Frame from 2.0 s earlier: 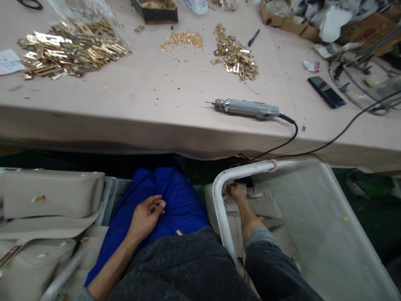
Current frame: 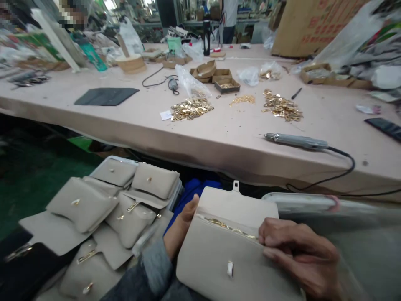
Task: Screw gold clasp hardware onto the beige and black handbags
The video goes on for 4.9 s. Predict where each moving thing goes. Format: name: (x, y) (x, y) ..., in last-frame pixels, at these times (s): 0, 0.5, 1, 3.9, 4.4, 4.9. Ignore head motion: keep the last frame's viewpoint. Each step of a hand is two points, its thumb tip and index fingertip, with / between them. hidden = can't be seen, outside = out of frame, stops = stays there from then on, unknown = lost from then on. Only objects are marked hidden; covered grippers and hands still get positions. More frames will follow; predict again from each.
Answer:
beige handbag: (231, 251) (206, 225) (205, 211) hidden hidden (195, 224)
gold clasp piece: hidden hidden hidden (239, 106) (216, 155) (194, 202)
right hand: (268, 249)/(272, 244) (213, 194)/(213, 181) (214, 194)/(209, 197) (238, 109)/(238, 112) unknown

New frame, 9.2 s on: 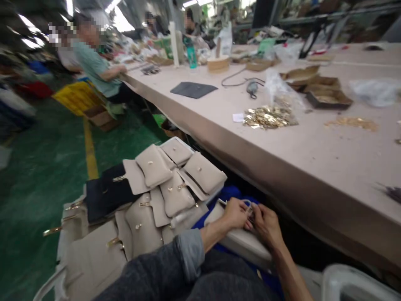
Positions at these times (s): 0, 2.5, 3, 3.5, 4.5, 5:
gold clasp backing plate: hidden hidden hidden hidden (269, 139) (288, 161)

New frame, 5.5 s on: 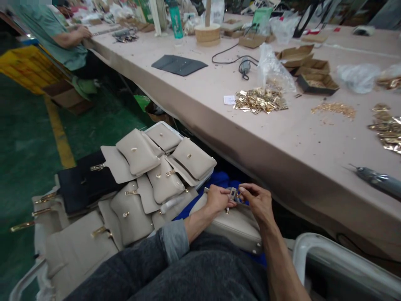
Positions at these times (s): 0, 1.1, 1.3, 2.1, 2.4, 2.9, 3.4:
right hand: (240, 188)/(239, 187) (236, 192)/(235, 190) (236, 192)/(235, 190) (235, 195)/(233, 190) (235, 192)/(234, 190) (237, 190)/(236, 191) (262, 186)/(261, 185)

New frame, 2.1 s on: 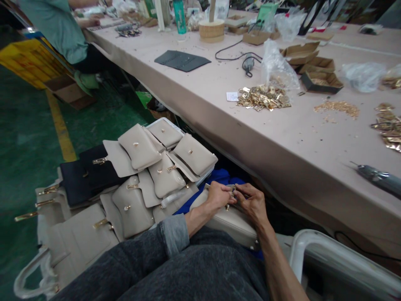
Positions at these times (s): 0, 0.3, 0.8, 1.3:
left hand: (233, 194)/(237, 193) (233, 194)/(237, 193) (240, 191)/(238, 194) (242, 193)/(237, 193)
right hand: (235, 190)/(233, 186) (235, 188)/(234, 186) (237, 186)/(236, 187) (262, 182)/(260, 181)

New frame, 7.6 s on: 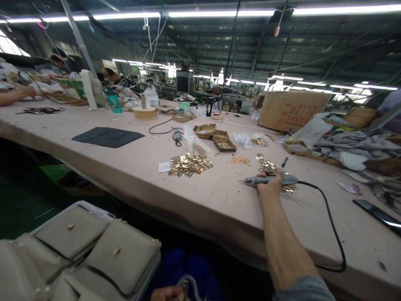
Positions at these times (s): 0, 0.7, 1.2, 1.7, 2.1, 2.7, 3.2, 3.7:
gray electric screwdriver: (273, 180) (286, 196) (229, 261) (222, 261) stops
right hand: (280, 168)/(272, 172) (287, 183)/(282, 188) (219, 243)/(225, 248) (214, 244)/(218, 248) (213, 244)/(218, 249) (209, 248)/(216, 249) stops

